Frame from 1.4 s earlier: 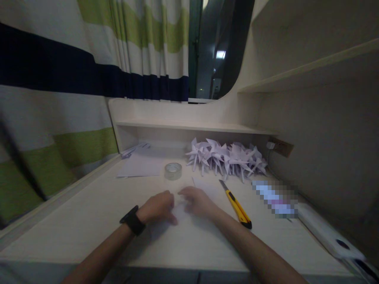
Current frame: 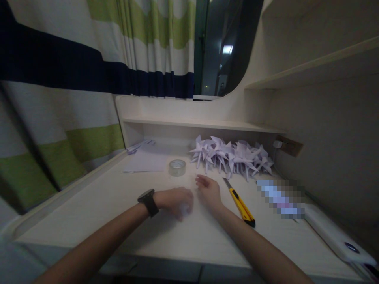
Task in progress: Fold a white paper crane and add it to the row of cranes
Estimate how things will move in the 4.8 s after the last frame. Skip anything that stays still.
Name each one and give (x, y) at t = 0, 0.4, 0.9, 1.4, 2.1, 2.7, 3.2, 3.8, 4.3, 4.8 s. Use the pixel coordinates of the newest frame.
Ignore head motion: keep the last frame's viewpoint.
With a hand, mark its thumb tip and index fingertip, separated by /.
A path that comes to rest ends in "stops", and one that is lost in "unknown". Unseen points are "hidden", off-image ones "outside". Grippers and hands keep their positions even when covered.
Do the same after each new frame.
small white paper piece: (187, 207) (185, 206) (186, 197) (191, 194) (189, 189) stops
left hand: (183, 223)/(190, 214) (179, 219)/(182, 213) (176, 196)/(178, 199) (188, 191)/(192, 190) (187, 172)/(184, 172) (185, 182)/(185, 183) (184, 182)/(186, 179) (186, 180)/(186, 178) (186, 182)/(187, 182) (187, 181)/(187, 187)
right hand: (199, 184)/(197, 176) (199, 184)/(195, 177) (195, 185)/(192, 179) (195, 179)/(196, 179) (193, 182)/(199, 171) (198, 184)/(202, 166) (198, 179)/(197, 179) (197, 181)/(197, 177) (195, 183)/(195, 180) (196, 182)/(196, 181)

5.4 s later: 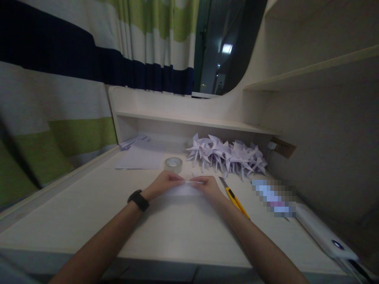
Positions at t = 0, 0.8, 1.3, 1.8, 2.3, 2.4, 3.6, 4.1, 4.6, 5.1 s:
left hand: (185, 182)/(185, 184) (181, 179)/(183, 176) (181, 179)/(182, 178) (183, 181)/(185, 180) (183, 183)/(185, 180) (182, 183)/(185, 180) (183, 185)/(185, 183) (184, 184)/(184, 186) (184, 184)/(183, 187) (182, 184)/(184, 182)

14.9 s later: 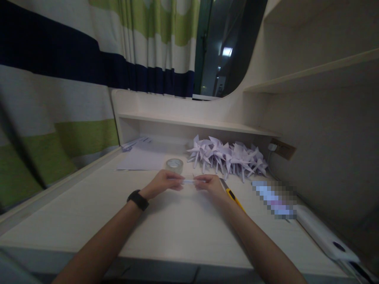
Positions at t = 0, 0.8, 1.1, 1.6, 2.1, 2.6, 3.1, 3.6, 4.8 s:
small white paper piece: (188, 181) (189, 182) (188, 183) (187, 182) (188, 179) (189, 182) (191, 178) (190, 186) (191, 206)
left hand: (185, 182)/(184, 180) (186, 183)/(185, 187) (185, 184)/(185, 184) (186, 183)/(183, 193) (183, 179)/(182, 186) (189, 182)/(188, 191) (187, 180)/(189, 182) (189, 185)/(188, 192) (191, 203)/(186, 207)
right hand: (195, 182)/(194, 180) (194, 186)/(194, 181) (193, 185)/(193, 181) (193, 186)/(192, 184) (197, 177)/(206, 159) (189, 184)/(195, 166) (193, 181)/(199, 165) (192, 189)/(189, 171) (193, 209)/(175, 190)

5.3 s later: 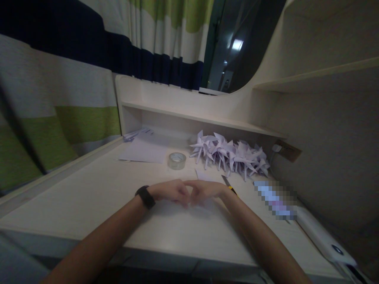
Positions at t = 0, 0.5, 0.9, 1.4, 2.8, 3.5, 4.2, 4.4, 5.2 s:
small white paper piece: (193, 202) (194, 206) (195, 206) (193, 202) (192, 179) stops
left hand: (195, 203)/(191, 211) (193, 209)/(192, 208) (194, 209)/(195, 210) (193, 206)/(196, 203) (188, 179)/(189, 177) (192, 178)/(193, 178) (197, 181)/(199, 180) (196, 181)/(198, 180) (193, 179)/(195, 180)
right hand: (195, 208)/(178, 187) (193, 210)/(178, 196) (193, 210)/(181, 199) (193, 210)/(179, 190) (196, 181)/(195, 180) (196, 176)/(196, 175) (196, 178)/(194, 180) stops

